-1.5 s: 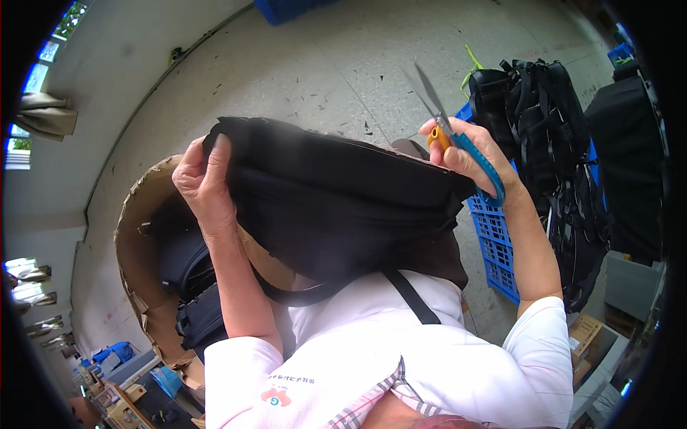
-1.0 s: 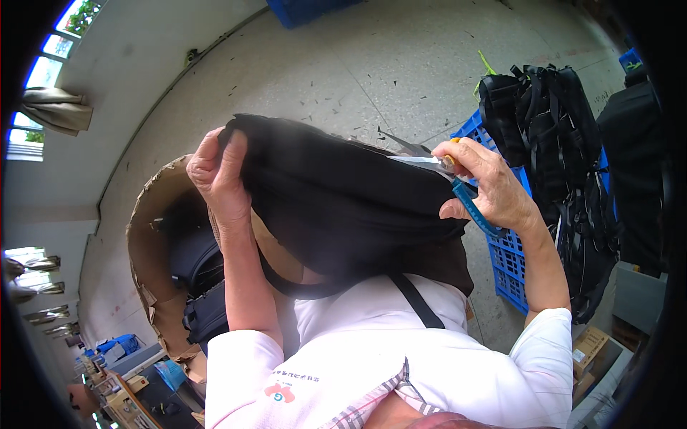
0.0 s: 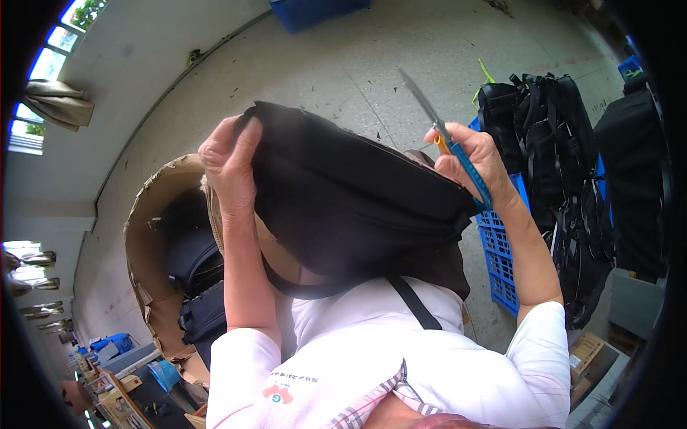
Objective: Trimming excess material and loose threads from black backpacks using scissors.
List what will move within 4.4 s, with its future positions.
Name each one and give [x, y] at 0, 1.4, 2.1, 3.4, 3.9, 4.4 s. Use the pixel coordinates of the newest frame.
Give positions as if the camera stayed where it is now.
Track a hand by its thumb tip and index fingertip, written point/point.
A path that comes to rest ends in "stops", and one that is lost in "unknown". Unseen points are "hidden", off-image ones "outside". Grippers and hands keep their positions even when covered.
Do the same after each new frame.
scissors with blue and yellow handles: [448, 142] [461, 187] [508, 174] [476, 148] [490, 138] [493, 158]
black backpack: [349, 198] [350, 201] [388, 181] [383, 181] [386, 188] [421, 145]
left hand: [256, 122]/[258, 117] [283, 92]/[285, 95] [409, 80]/[394, 81] [388, 102]/[377, 100] [406, 119]/[394, 112] [303, 127]/[226, 98]
right hand: [431, 169]/[429, 145] [451, 214]/[456, 178] [478, 211]/[506, 156] [450, 180]/[479, 144] [475, 178]/[489, 134] [458, 169]/[445, 122]

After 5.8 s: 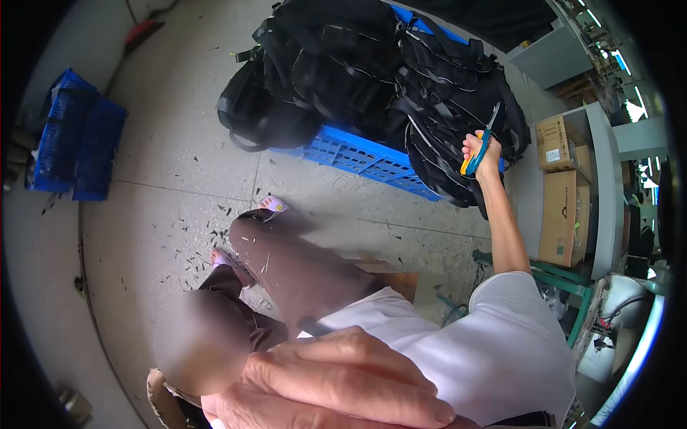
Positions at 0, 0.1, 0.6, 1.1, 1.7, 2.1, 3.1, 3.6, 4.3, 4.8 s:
scissors with blue and yellow handles: [482, 145] [463, 125] [318, 26] [318, 22] [230, 288] outside [237, 262] [247, 268] [267, 260] [268, 263]
black backpack: hidden hidden [324, 67] [332, 62] [249, 165] [251, 317] [239, 326] [248, 324] [256, 324] [259, 327]
left hand: outside outside/[420, 403] [215, 282]/[215, 277] [225, 339]/[223, 335] [129, 205]/[125, 193] [247, 244]/[238, 225] [191, 343]/[172, 328] [199, 357]/[176, 349] [208, 346]/[188, 340] [213, 344]/[194, 341]
right hand: [461, 134]/[468, 129] [447, 119]/[454, 113] [319, 31]/[312, 16] [326, 23]/[317, 15] [243, 299]/[200, 272] outside [250, 303]/[212, 266] [286, 320]/[236, 247] [292, 291]/[261, 245] [292, 289]/[256, 247]

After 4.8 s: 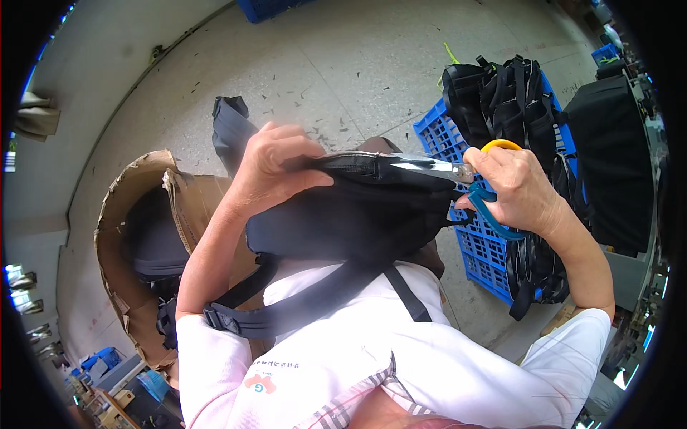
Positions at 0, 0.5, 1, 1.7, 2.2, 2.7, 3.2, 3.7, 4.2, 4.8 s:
scissors with blue and yellow handles: [468, 176] [465, 171] [415, 143] [459, 144] [485, 166] [482, 169] [505, 151] [471, 152] [461, 156] [448, 162]
black backpack: [349, 214] [349, 216] [344, 213] [337, 199] [337, 192] [335, 191] [340, 195] [334, 205] [325, 206] [322, 205]
left hand: [327, 180]/[317, 158] [333, 188]/[324, 162] [326, 182]/[315, 156] [224, 151]/[224, 137] [214, 148]/[214, 132] [213, 152]/[215, 136] [215, 151]/[214, 135] [201, 170]/[196, 151] [204, 171]/[199, 159] [208, 173]/[202, 161]
right hand: [459, 207]/[472, 161] [458, 192]/[470, 153] [405, 179]/[396, 145] [436, 181]/[435, 133] [468, 208]/[480, 154] [469, 204]/[475, 157] [488, 184]/[491, 139] [466, 204]/[470, 141] [456, 205]/[461, 141] [438, 199]/[451, 150]

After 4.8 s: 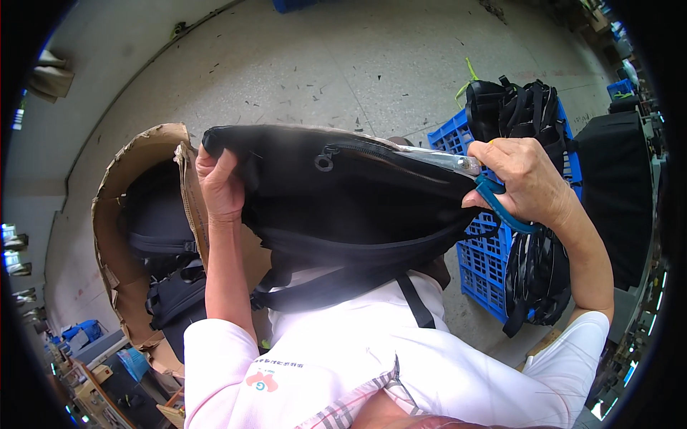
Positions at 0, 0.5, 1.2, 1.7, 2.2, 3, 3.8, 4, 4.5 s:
scissors with blue and yellow handles: [474, 172] [461, 161] [459, 181] [460, 178] [440, 186] [424, 180] [387, 173] [389, 175] [380, 177]
black backpack: [343, 198] [341, 204] [337, 215] [337, 221] [330, 226] [329, 225] [326, 223] [320, 225] [317, 226]
left hand: [230, 149]/[225, 136] [228, 161]/[221, 143] [225, 174]/[219, 153] [221, 180]/[216, 161] [225, 187]/[218, 172] [229, 189]/[221, 171] [238, 193]/[231, 170] [237, 193]/[231, 173] [246, 193]/[240, 177]
right hand: [462, 206]/[478, 161] [451, 204]/[468, 145] [448, 221]/[464, 176] [451, 232]/[462, 170] [432, 233]/[446, 184] [418, 224]/[434, 173] [383, 220]/[393, 159] [387, 222]/[398, 165] [370, 228]/[382, 166]

